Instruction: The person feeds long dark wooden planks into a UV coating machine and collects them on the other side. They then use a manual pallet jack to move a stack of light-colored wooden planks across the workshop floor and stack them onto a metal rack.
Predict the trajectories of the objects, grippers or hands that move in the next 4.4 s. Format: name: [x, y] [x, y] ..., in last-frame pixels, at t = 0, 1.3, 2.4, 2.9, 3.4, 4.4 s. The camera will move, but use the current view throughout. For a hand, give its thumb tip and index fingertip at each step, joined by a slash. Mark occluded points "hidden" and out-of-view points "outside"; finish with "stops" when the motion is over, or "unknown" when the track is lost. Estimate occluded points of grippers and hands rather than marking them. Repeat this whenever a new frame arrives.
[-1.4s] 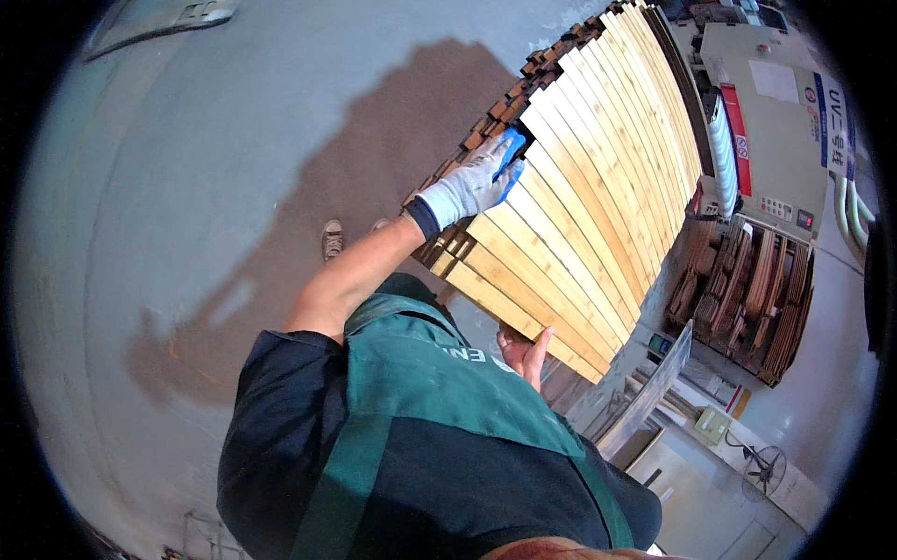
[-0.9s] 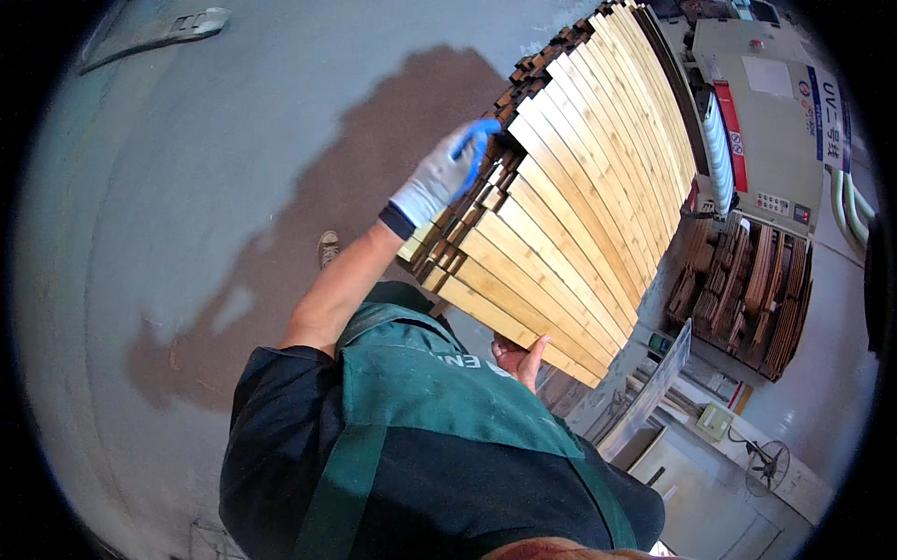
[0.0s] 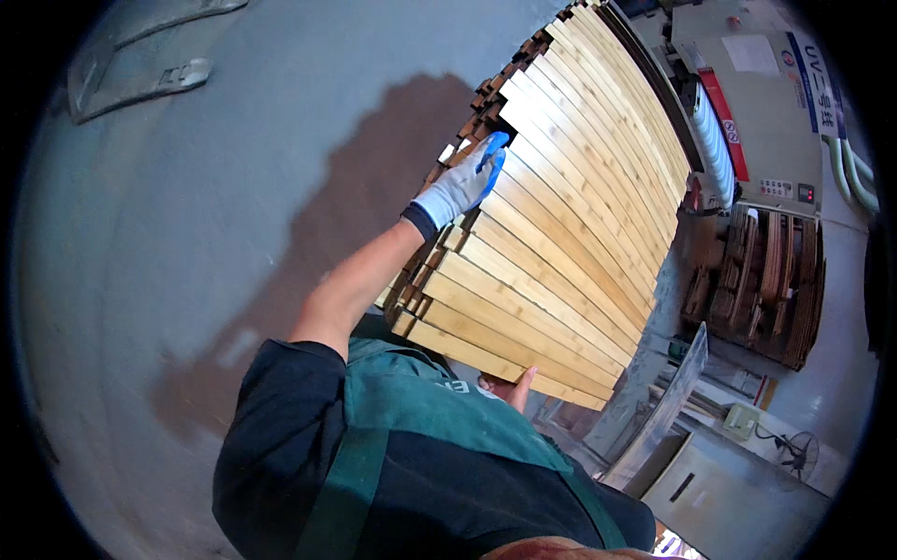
left hand: [499, 161]/[499, 139] [533, 105]/[527, 80] [547, 56]/[533, 37] [566, 62]/[554, 41] [566, 21]/[557, 6] [578, 38]/[569, 23]
right hand: [537, 369]/[509, 353] [524, 375]/[516, 363] [513, 386]/[502, 380] [516, 390]/[497, 384] [515, 392]/[490, 391] [511, 388]/[486, 386]

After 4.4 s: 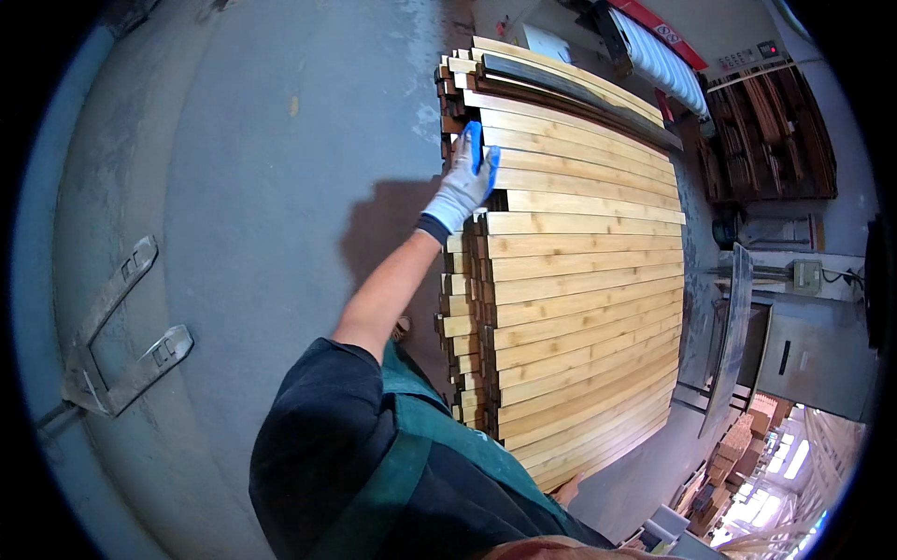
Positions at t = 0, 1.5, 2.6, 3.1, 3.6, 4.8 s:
long dark wooden planks: [589, 94] [609, 121] [612, 127] [609, 129] [615, 120] [629, 130]
left hand: [495, 153]/[471, 126] [506, 83]/[483, 65] [505, 60]/[482, 46] [469, 87]/[462, 68] [443, 112]/[443, 86] [445, 544]/[467, 549]
right hand: [583, 468]/[567, 466] [563, 121]/[555, 99] [565, 122]/[561, 106] [556, 117]/[555, 110] [557, 107]/[558, 81] unknown

